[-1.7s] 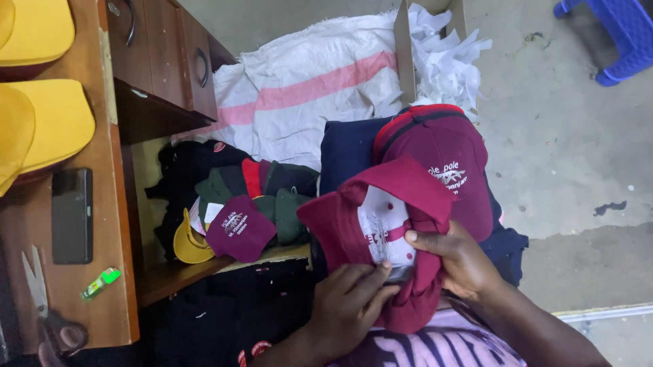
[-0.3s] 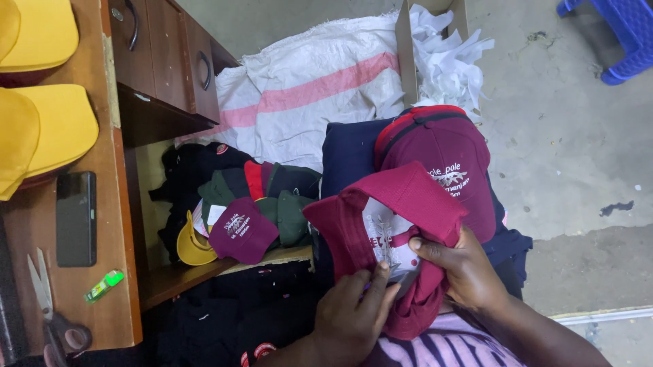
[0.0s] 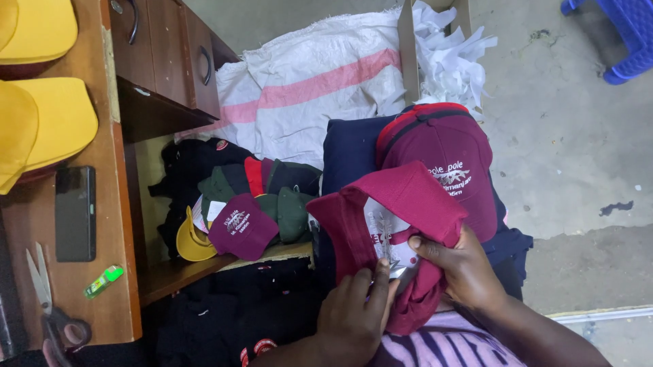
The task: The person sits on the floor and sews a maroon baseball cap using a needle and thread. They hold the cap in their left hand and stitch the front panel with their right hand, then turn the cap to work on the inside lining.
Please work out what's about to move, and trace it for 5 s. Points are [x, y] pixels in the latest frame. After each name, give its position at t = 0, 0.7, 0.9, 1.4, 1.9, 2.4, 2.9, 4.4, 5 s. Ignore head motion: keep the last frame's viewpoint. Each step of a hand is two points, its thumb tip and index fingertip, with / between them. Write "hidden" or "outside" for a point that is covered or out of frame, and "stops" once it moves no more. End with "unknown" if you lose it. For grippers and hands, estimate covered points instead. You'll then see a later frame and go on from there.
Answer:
maroon cap with white lining: [391, 243] [392, 241] [391, 240] [384, 249] [383, 252] [384, 254] [385, 260] stops
small black thread snips: [395, 275] [396, 277] [397, 276] [388, 274] [392, 275] [390, 276] [389, 284] [382, 278] [381, 279]
left hand: [399, 283]/[385, 261] [398, 285]/[387, 259] [398, 283]/[387, 258] [392, 285]/[383, 262] [395, 285]/[387, 263] [392, 286]/[386, 265] [393, 296]/[384, 271] [386, 287]/[380, 260] [384, 286]/[380, 259]
right hand: [410, 242]/[412, 219] [412, 241]/[412, 212] [413, 238]/[406, 209] [409, 245]/[400, 235] [409, 249]/[396, 222] [409, 249]/[395, 222] [412, 256]/[394, 231] [402, 254]/[385, 237] [403, 255]/[388, 238]

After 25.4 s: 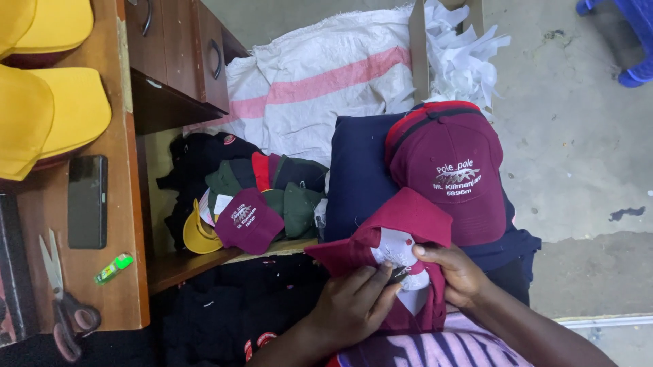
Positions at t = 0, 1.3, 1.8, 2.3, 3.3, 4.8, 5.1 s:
right hand: [414, 250]/[396, 243] [415, 252]/[403, 236] [415, 254]/[402, 236] [416, 252]/[404, 230] [413, 250]/[398, 233] stops

